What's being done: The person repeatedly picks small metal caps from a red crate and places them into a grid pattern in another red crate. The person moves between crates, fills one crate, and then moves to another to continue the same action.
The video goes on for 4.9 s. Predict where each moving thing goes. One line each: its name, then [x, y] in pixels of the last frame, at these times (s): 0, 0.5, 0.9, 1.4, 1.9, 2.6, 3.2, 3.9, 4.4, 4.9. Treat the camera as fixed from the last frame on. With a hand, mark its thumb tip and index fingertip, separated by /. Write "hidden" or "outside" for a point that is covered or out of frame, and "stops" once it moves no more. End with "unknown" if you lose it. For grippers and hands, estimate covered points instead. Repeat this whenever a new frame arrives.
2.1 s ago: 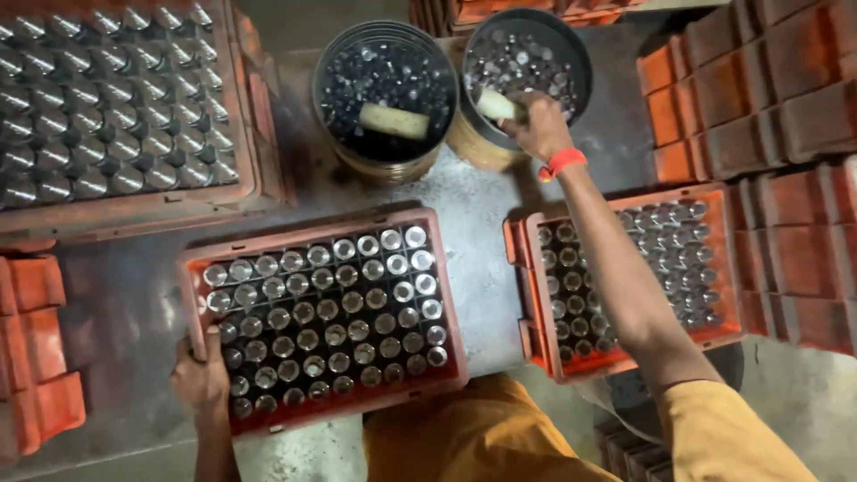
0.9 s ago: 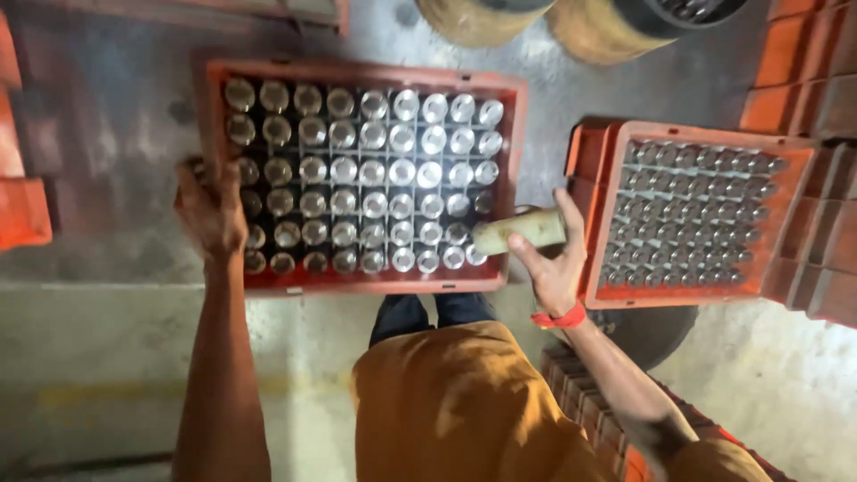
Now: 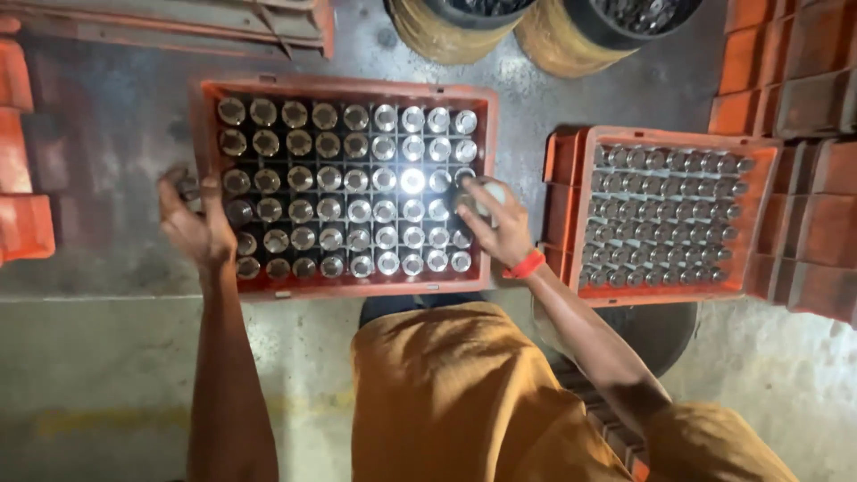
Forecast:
cream plastic cylinder: [482, 201] [508, 147] [487, 113] [485, 107] [435, 141] [465, 96] [483, 159] [469, 205] [456, 241] [474, 273]
left hand: [212, 176]/[187, 167] [199, 182]/[178, 167] [202, 245]/[200, 240] [195, 247]/[204, 245] [201, 249]/[208, 244] [195, 239]/[201, 232] [191, 242]/[198, 237] [185, 242]/[198, 239] [190, 245]/[196, 239] [197, 244]/[205, 240]
right hand: [467, 208]/[477, 182] [490, 154]/[520, 126] [477, 114]/[501, 85] [463, 107]/[496, 76] [422, 153]/[431, 117] [447, 99]/[473, 67] [462, 165]/[484, 141] [449, 215]/[466, 188] [450, 248]/[469, 230] [452, 279]/[476, 263]

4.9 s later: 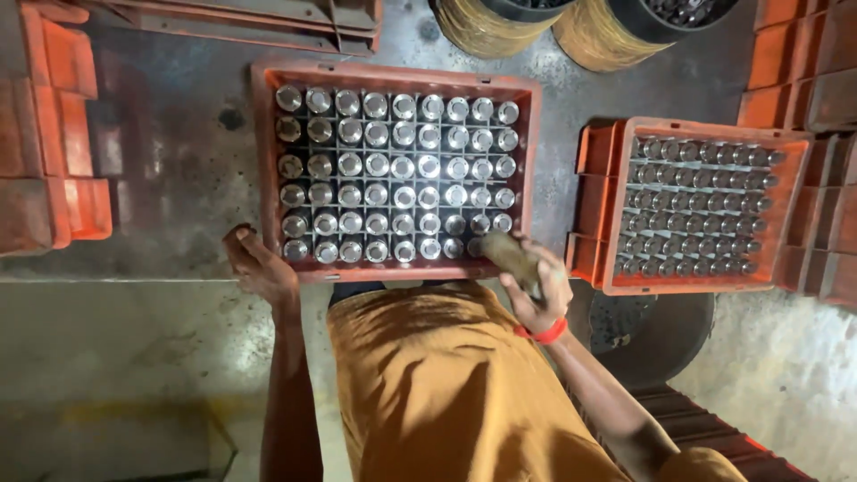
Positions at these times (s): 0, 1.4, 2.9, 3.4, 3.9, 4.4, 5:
cream plastic cylinder: [514, 261] [447, 195] [430, 159] [459, 114] [474, 117] [431, 117] [470, 90]
left hand: [242, 233]/[248, 229] [267, 225]/[268, 222] [256, 223]/[252, 222] stops
right hand: [491, 268]/[517, 251] [427, 215]/[442, 193] [421, 171]/[430, 144] [444, 129]/[463, 97] [461, 131]/[480, 95] [419, 126]/[426, 95] [464, 96]/[479, 58]

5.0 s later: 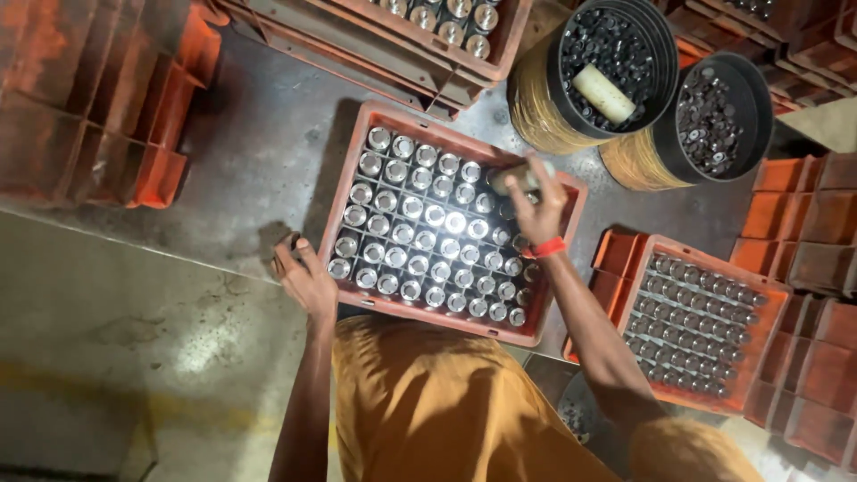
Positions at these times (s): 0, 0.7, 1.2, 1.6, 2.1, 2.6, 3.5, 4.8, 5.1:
cream plastic cylinder: [522, 177] [462, 141] [473, 184] [469, 194] [438, 227] [411, 259] [443, 299] [414, 242] [406, 246]
left hand: [303, 239]/[295, 235] [318, 241]/[314, 235] [322, 238]/[317, 232] [322, 235]/[315, 230] [322, 238]/[316, 234] [324, 237]/[318, 232] [324, 236]/[319, 232] [338, 245]/[341, 237] [328, 249]/[342, 239]
right hand: [516, 180]/[538, 154] [450, 147]/[472, 116] [464, 184]/[482, 156] [455, 202]/[477, 174] [422, 240]/[435, 216] [411, 271]/[420, 250] [433, 309]/[438, 292] [398, 261]/[416, 241] [387, 264]/[399, 245]

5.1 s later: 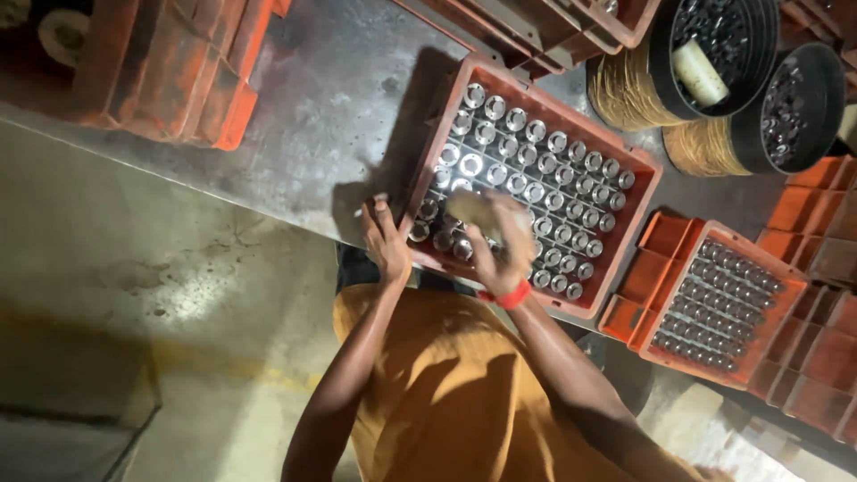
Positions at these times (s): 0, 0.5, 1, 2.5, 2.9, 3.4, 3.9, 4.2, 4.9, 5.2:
cream plastic cylinder: [482, 210] [463, 182] [501, 159] [543, 131] [498, 100] [569, 104] [557, 204] [525, 297] [609, 298] [630, 290]
left hand: [378, 205]/[386, 197] [385, 203]/[387, 197] [392, 206]/[390, 198] [398, 214]/[393, 206] [399, 216]/[392, 206] [397, 217]/[391, 207] [389, 222]/[369, 205] [406, 259]/[398, 241] [472, 287]/[470, 277] [457, 275]/[446, 261]
right hand: [458, 227]/[476, 209] [447, 196]/[454, 167] [481, 173]/[501, 156] [534, 144]/[573, 123] [479, 117]/[499, 81] [544, 121]/[576, 96] [559, 206]/[593, 186] [531, 285]/[525, 266] [611, 293]/[598, 270] [639, 284]/[623, 259]

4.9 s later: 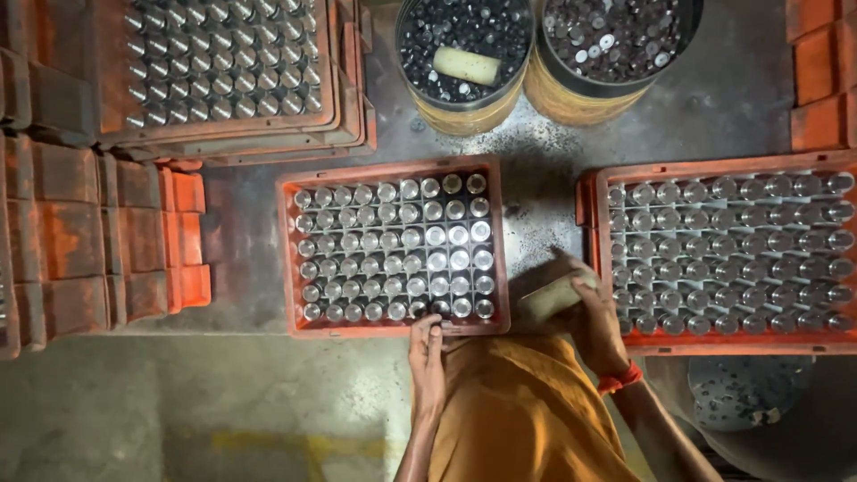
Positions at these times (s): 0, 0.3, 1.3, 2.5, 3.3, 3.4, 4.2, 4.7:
cream plastic cylinder: [556, 295] [557, 281] [614, 46] stops
red crate of capped metal cylinders: [394, 249] [392, 251] [402, 266] [487, 308] [712, 262] [710, 255] [720, 266] [737, 257]
left hand: [436, 329]/[438, 320] [410, 324]/[403, 315] [326, 269]/[326, 277] [381, 302]/[383, 293] [585, 239]/[587, 241] [556, 237]/[549, 236] [557, 277]/[559, 257] [574, 267]/[597, 260]
right hand: [577, 284]/[567, 262] [589, 265]/[579, 242] [538, 250]/[557, 246] [634, 286]/[643, 304] outside [849, 339]/outside [785, 365]/[839, 327] [837, 339]/outside

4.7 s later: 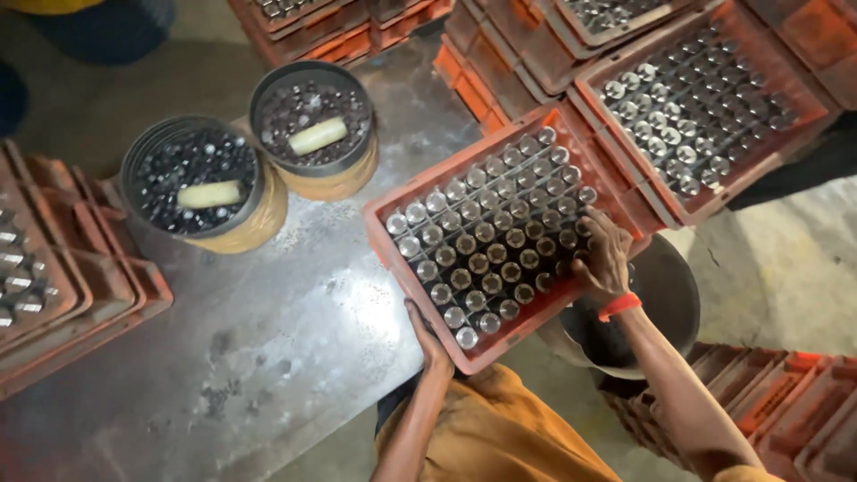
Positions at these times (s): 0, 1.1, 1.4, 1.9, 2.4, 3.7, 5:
red crate of capped metal cylinders: [502, 234] [526, 218] [526, 218] [526, 218] [526, 218] [526, 218] hidden
left hand: [405, 303]/[426, 287] outside outside [159, 380]/[135, 372] [69, 409]/[34, 407] [89, 479]/[83, 470] outside
right hand: [573, 257]/[587, 218] [293, 461]/[291, 436] outside/[256, 471] [279, 421]/[284, 396] [261, 389]/[260, 372] [229, 360]/[231, 341] outside

